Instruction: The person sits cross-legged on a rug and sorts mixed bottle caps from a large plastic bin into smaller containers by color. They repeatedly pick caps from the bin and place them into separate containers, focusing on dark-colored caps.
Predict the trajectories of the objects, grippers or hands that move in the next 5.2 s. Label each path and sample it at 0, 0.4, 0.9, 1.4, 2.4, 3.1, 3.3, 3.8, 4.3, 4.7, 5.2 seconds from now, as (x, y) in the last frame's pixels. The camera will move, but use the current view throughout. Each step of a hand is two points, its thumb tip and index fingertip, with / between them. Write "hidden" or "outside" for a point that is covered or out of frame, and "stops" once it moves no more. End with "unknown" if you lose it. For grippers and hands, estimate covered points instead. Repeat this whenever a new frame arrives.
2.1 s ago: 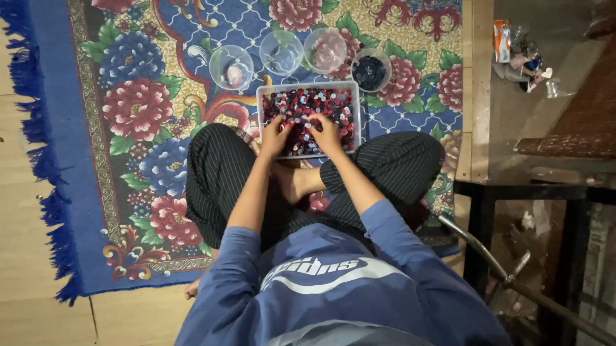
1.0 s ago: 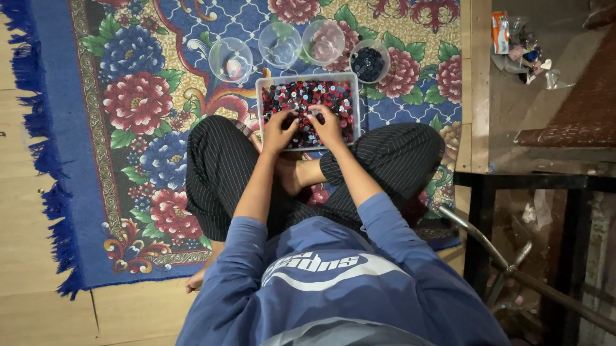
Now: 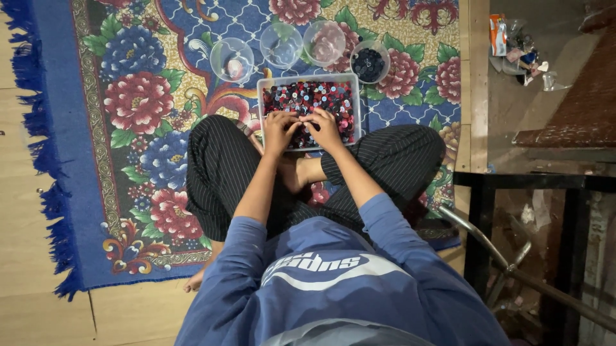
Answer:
small dark cap: hidden hidden hidden (311, 115) (376, 62) hidden hidden hidden hidden hidden hidden
left hand: (301, 123)/(299, 121) (301, 123)/(300, 122) (299, 123)/(298, 121) (291, 114)/(292, 109) (301, 115)/(299, 111) (309, 143)/(291, 105) (306, 145)/(292, 113) (304, 135)/(288, 112) (292, 115)/(278, 100) (277, 114)/(274, 98) (284, 119)/(281, 102)
right hand: (306, 123)/(302, 119) (308, 123)/(304, 122) (306, 123)/(301, 117) (311, 116)/(307, 112) (376, 63)/(382, 53) (322, 121)/(328, 108) (317, 139)/(326, 111) (311, 136)/(325, 112) (300, 118)/(313, 105) (327, 103)/(334, 96) (310, 115)/(312, 100)

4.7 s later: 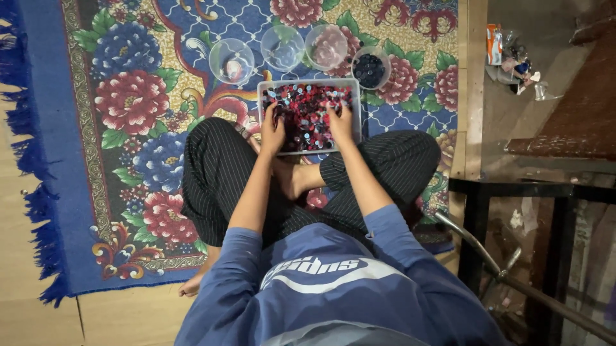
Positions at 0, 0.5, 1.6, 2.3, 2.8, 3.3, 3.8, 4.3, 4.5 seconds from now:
small dark cap: hidden hidden hidden (302, 111) (339, 103) hidden hidden hidden hidden
left hand: (279, 117)/(277, 101) (286, 122)/(284, 105) (294, 113)/(292, 108) (295, 120)/(294, 118) (296, 121)/(296, 117) (295, 120)/(297, 115) (308, 128)/(307, 126) (304, 113)/(300, 106) (299, 116)/(297, 113)
right hand: (329, 107)/(336, 100) (311, 118)/(314, 103) (309, 120)/(309, 116) (301, 113)/(304, 108) (333, 101)/(337, 101) (330, 111)/(333, 104) (307, 129)/(309, 124) (314, 123)/(313, 119) (317, 121)/(315, 117)

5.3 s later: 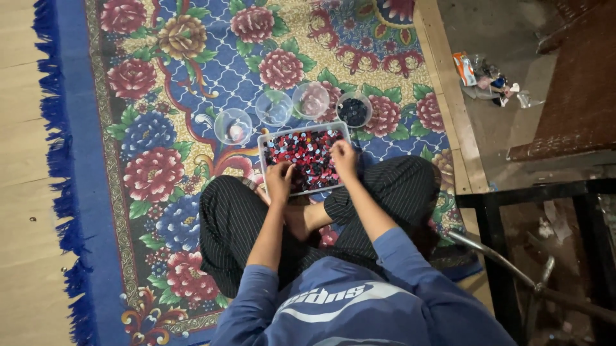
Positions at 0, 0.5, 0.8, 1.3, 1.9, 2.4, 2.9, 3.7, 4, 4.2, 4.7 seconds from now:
small dark cap: hidden hidden hidden (301, 168) (308, 165) (308, 164) (338, 136) hidden hidden hidden hidden
left hand: (295, 165)/(292, 164) (293, 165)/(291, 163) (299, 169)/(298, 166) (299, 169)/(298, 167) (291, 153)/(287, 150) (290, 160)/(287, 159) (295, 167)/(292, 165) (301, 172)/(300, 169) (285, 159)/(281, 155) (286, 154)/(284, 147) (287, 154)/(286, 152)
right hand: (335, 146)/(333, 146) (316, 144)/(315, 143) (302, 164)/(300, 161) (302, 168)/(301, 165) (307, 165)/(307, 162) (306, 165)/(307, 163) (337, 133)/(337, 132) (304, 170)/(304, 165) stops

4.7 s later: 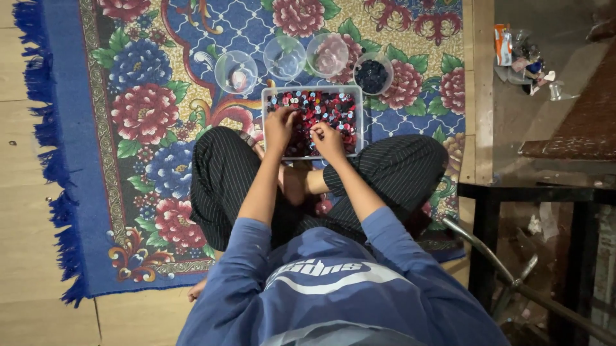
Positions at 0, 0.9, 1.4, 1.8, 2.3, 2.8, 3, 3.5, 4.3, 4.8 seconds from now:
small dark cap: (313, 131) (348, 100) hidden hidden hidden hidden hidden hidden hidden hidden
small dark cap: hidden hidden hidden (302, 128) (306, 129) (311, 129) (310, 130) (340, 111) hidden hidden
small dark cap: hidden hidden hidden hidden hidden hidden hidden hidden (306, 132) (320, 128)
left hand: (296, 113)/(294, 111) (293, 124)/(292, 119) (296, 128)/(295, 121) (301, 128)/(299, 121) (306, 132)/(305, 126) stops
right hand: (312, 131)/(312, 129) (349, 99)/(348, 95) (309, 121)/(311, 113) (304, 132)/(304, 124) (308, 128)/(308, 125) (310, 129)/(309, 126) (309, 129)/(308, 126) (341, 109)/(340, 107) (307, 134)/(308, 128) (320, 126)/(319, 124)

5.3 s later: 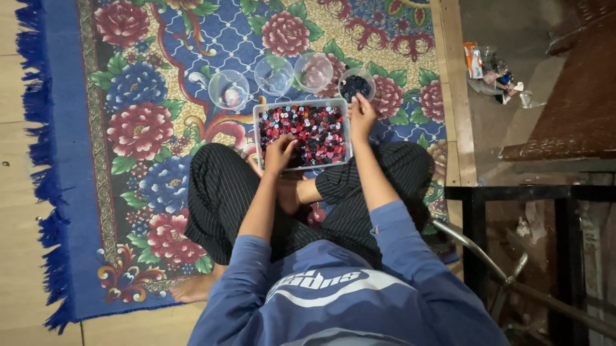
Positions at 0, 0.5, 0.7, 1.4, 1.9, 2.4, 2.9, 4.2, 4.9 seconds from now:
small dark cap: hidden (303, 144) (302, 143) (308, 144) (306, 143) (307, 143) (306, 144) (345, 99) hidden
left hand: (298, 141)/(297, 139) (302, 145)/(302, 142) (302, 144)/(301, 141) (299, 119)/(294, 114) (299, 139)/(299, 137) (298, 138)/(295, 134) (297, 139)/(296, 131) (294, 139)/(288, 131) (300, 145)/(298, 135)
right hand: (354, 99)/(357, 93) (303, 143)/(303, 139) (304, 145)/(303, 141) (305, 146)/(306, 142) (305, 143)/(306, 141) (306, 144)/(306, 141) (305, 145)/(305, 142) (339, 103)/(347, 94) (303, 142)/(303, 139)

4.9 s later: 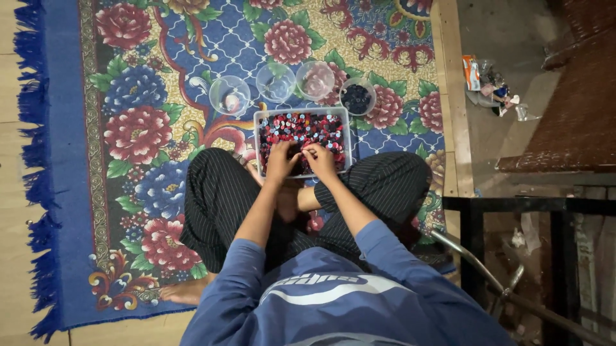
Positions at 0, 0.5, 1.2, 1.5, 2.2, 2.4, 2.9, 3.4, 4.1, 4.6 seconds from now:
small dark cap: (302, 150) (307, 149) (318, 144) (319, 145) (366, 92) hidden hidden hidden hidden hidden
left hand: (300, 154)/(297, 143) (300, 151)/(298, 145) (287, 147)/(285, 139) (287, 147)/(284, 139) (289, 149)/(287, 142) (287, 146)/(284, 141) (306, 155)/(285, 134) (299, 168)/(288, 139) (290, 147)/(287, 131) (286, 148)/(279, 131)
right hand: (302, 150)/(303, 147) (307, 149)/(306, 146) (319, 143)/(319, 141) (321, 145)/(321, 142) (363, 94)/(373, 86) (342, 114)/(349, 104) (310, 155)/(324, 140) (307, 167)/(321, 150) (308, 130)/(313, 126) (319, 144)/(317, 136)

